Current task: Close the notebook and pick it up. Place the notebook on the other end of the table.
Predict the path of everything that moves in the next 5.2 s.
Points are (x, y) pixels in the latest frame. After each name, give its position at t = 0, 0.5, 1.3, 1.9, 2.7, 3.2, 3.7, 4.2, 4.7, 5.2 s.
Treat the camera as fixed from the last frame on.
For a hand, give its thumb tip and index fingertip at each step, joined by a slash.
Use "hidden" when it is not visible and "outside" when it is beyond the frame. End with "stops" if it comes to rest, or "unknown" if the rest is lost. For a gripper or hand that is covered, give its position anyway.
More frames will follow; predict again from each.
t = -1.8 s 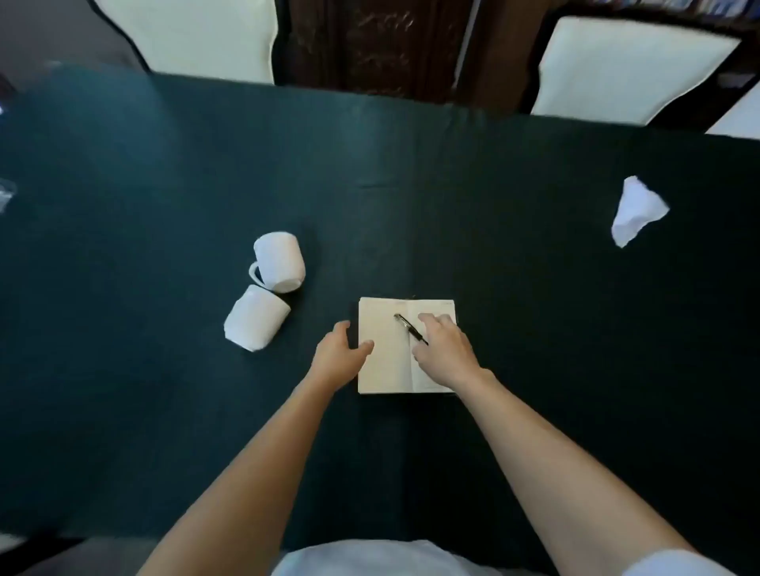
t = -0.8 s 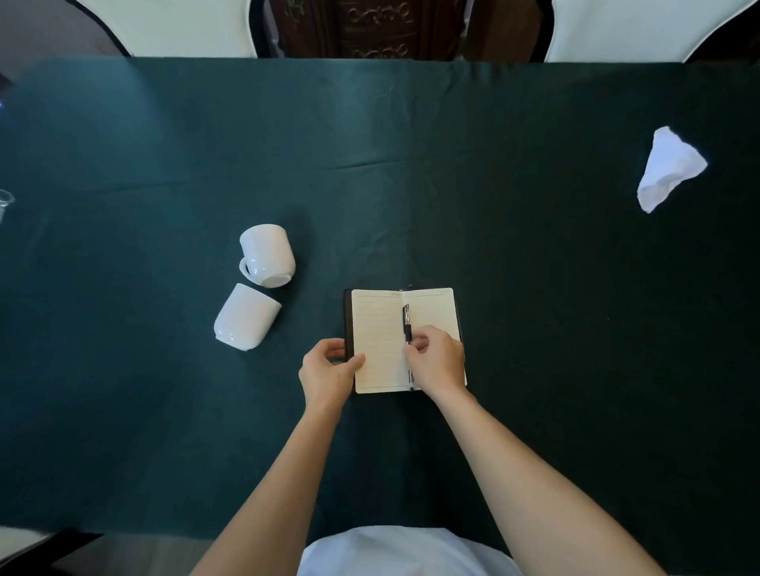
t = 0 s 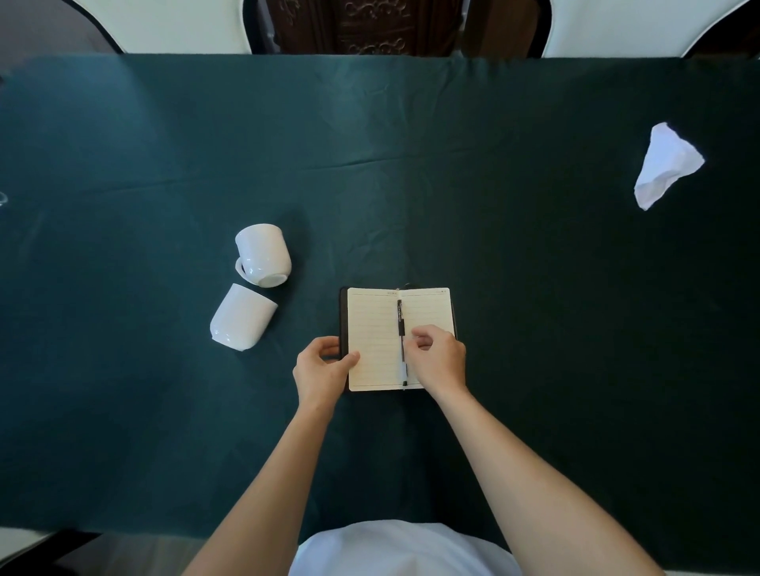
brown notebook: (398, 338) (426, 337) (435, 344) (456, 371) outside hidden hidden hidden outside outside
left hand: (354, 353)/(340, 339) (383, 321)/(394, 327) (427, 361)/(395, 348) (425, 359)/(415, 342) outside unknown
right hand: (412, 338)/(413, 332) (458, 331)/(459, 330) (449, 338)/(446, 351) (479, 386)/(478, 370) outside unknown

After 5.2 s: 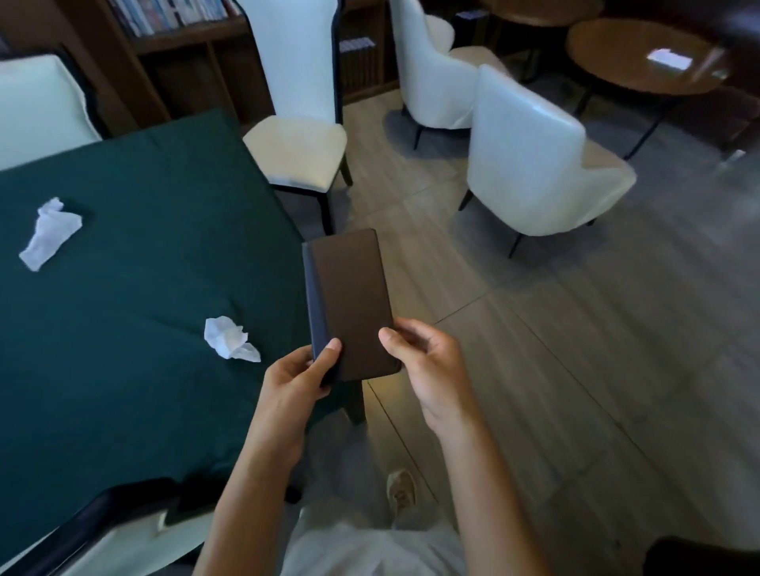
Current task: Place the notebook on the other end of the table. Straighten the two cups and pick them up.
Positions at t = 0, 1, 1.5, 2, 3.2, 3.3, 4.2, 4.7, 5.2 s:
brown notebook: (350, 305) (273, 285) (282, 303) (285, 307) (275, 297) (275, 297) hidden hidden hidden
crumpled white tissue: (229, 338) (229, 338) (229, 338) (180, 340) (171, 330) (171, 330) hidden hidden hidden
left hand: (335, 339)/(350, 349) (272, 307)/(275, 315) (272, 326)/(262, 334) (241, 331)/(237, 335) (248, 328)/(239, 325) (227, 333)/(217, 335) outside outside outside
right hand: (382, 331)/(382, 322) (291, 289)/(292, 284) (303, 314)/(308, 310) (301, 315)/(311, 311) (300, 306)/(292, 276) (289, 303)/(283, 277) outside outside outside

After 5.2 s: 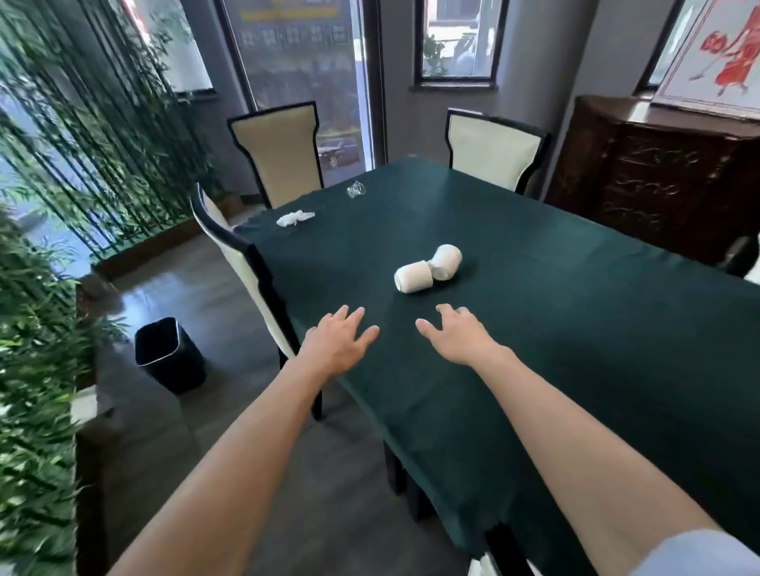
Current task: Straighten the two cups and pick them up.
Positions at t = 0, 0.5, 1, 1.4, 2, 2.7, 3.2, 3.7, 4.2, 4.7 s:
white cup: (413, 277) (413, 277) (412, 273) (416, 283) (412, 274) (407, 288) (409, 298) stops
left hand: (374, 328)/(358, 306) (382, 273)/(372, 270) (399, 248)/(395, 260) (408, 262)/(409, 270) (403, 251)/(407, 268) (395, 279)/(404, 276) (396, 295)/(402, 289) (397, 301)/(402, 291) (408, 279)/(407, 293) (420, 252)/(419, 260)
right hand: (420, 320)/(441, 309) (415, 279)/(436, 282) (413, 257)/(429, 271) (409, 259)/(432, 284) (398, 264)/(428, 269) (391, 284)/(418, 278) (391, 296)/(418, 284) (392, 303)/(420, 288) (396, 292)/(432, 283) (431, 259)/(466, 260)

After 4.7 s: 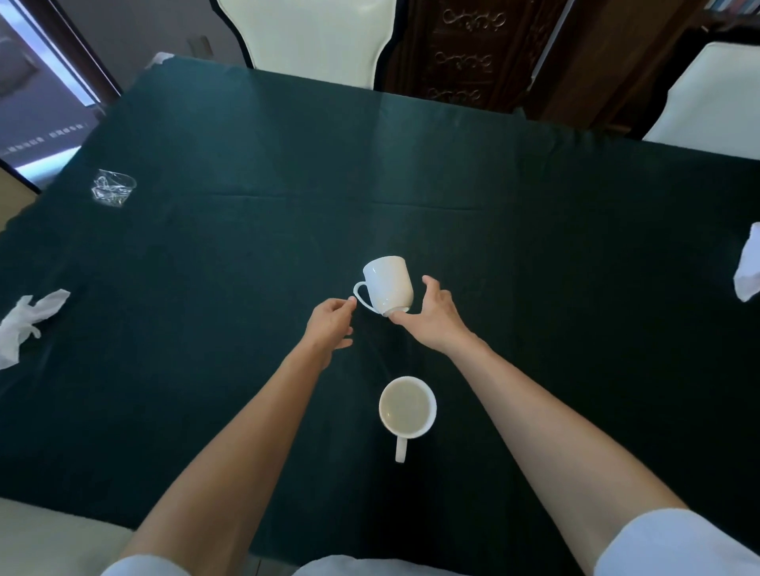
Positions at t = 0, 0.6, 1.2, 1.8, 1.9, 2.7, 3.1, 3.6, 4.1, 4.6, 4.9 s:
white cup: (407, 409) (407, 409) (407, 409) (407, 409) (407, 409) (407, 409) (407, 409) (407, 409) (407, 407) (359, 415) (246, 521)
white cup: (388, 285) (384, 283) (408, 288) (481, 336) (493, 346) (484, 428) (481, 427) (483, 429) (478, 425) (447, 437) (382, 522)
left hand: (350, 297)/(352, 304) (351, 273)/(351, 278) (367, 269)/(374, 282) (439, 312)/(464, 329) (454, 333)/(479, 342) (472, 454)/(462, 423) (481, 461)/(464, 423) (398, 449)/(395, 445) (407, 442)/(420, 449) (353, 441)/(371, 476) (237, 574)/outside
right hand: (390, 313)/(428, 277) (354, 292)/(409, 245) (386, 299)/(433, 258) (473, 371)/(499, 296) (488, 384)/(512, 313) (480, 468)/(488, 404) (474, 459)/(493, 389) (484, 467)/(491, 463) (469, 454)/(455, 458) (454, 450)/(431, 478) (392, 550)/outside

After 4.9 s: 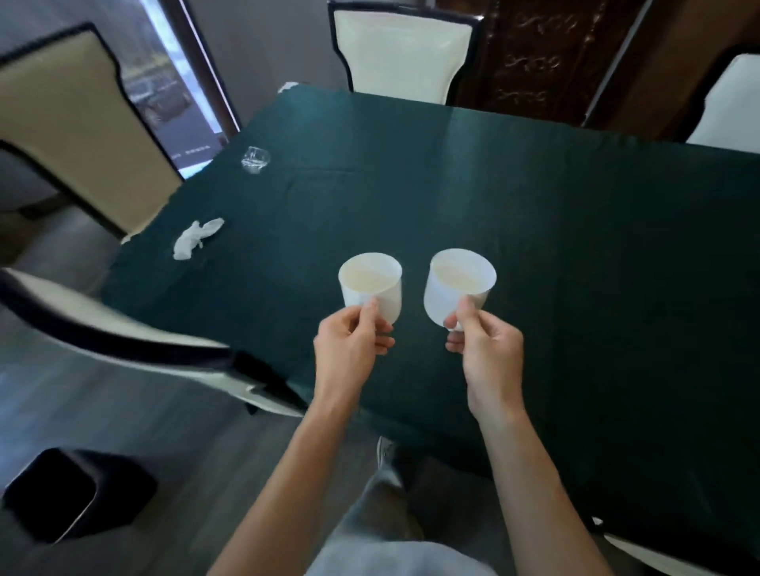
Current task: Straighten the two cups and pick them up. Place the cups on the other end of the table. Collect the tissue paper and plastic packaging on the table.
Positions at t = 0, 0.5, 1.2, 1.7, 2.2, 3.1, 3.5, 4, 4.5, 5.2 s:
white cup: (370, 287) (166, 293) outside outside (42, 198) (133, 247) (131, 254) (121, 246) stops
white cup: (458, 286) (294, 270) outside (3, 175) (132, 215) (183, 271) (187, 274) (178, 272) stops
twisted white tissue: (195, 238) (195, 238) (195, 238) (195, 238) (195, 238) (195, 238) (195, 238) (195, 238) (192, 236) (173, 195)
left hand: (368, 303)/(385, 330) (147, 316)/(183, 357) outside outside (30, 201)/(28, 216) (118, 260)/(123, 270) (118, 271)/(125, 279) (81, 225)/(87, 239) (160, 199)/(166, 204) (166, 176)/(178, 177)
right hand: (465, 298)/(445, 327) (302, 296)/(282, 342) outside outside (118, 217)/(99, 227) (145, 285)/(144, 288) (148, 285)/(152, 288) (168, 231)/(189, 217) (188, 231)/(195, 228) (174, 178)/(176, 177)

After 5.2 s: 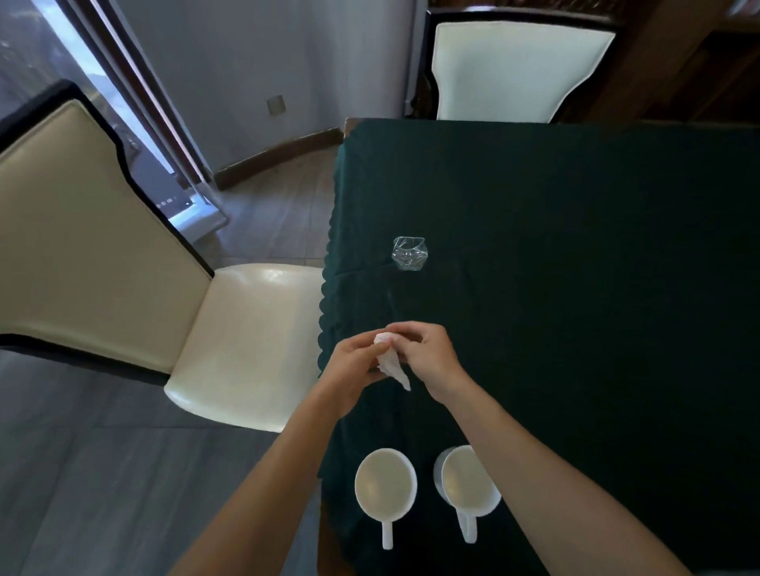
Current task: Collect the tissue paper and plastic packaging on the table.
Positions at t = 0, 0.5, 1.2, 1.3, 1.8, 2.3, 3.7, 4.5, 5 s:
twisted white tissue: (391, 360) (398, 318) (390, 321) (391, 321) (443, 315) (658, 542) outside outside outside
clear plastic packaging: (410, 253) (410, 253) (409, 252) (412, 251) (464, 287) (718, 534) outside outside outside
left hand: (389, 341)/(401, 335) (396, 312)/(402, 307) (389, 314)/(397, 311) (390, 316)/(398, 312) (441, 316)/(457, 308) (700, 552)/(751, 570) outside outside outside
right hand: (388, 336)/(384, 331) (408, 295)/(403, 289) (414, 259)/(417, 263) (419, 258)/(419, 260) (476, 299)/(465, 292) (718, 551)/(709, 509) outside outside outside

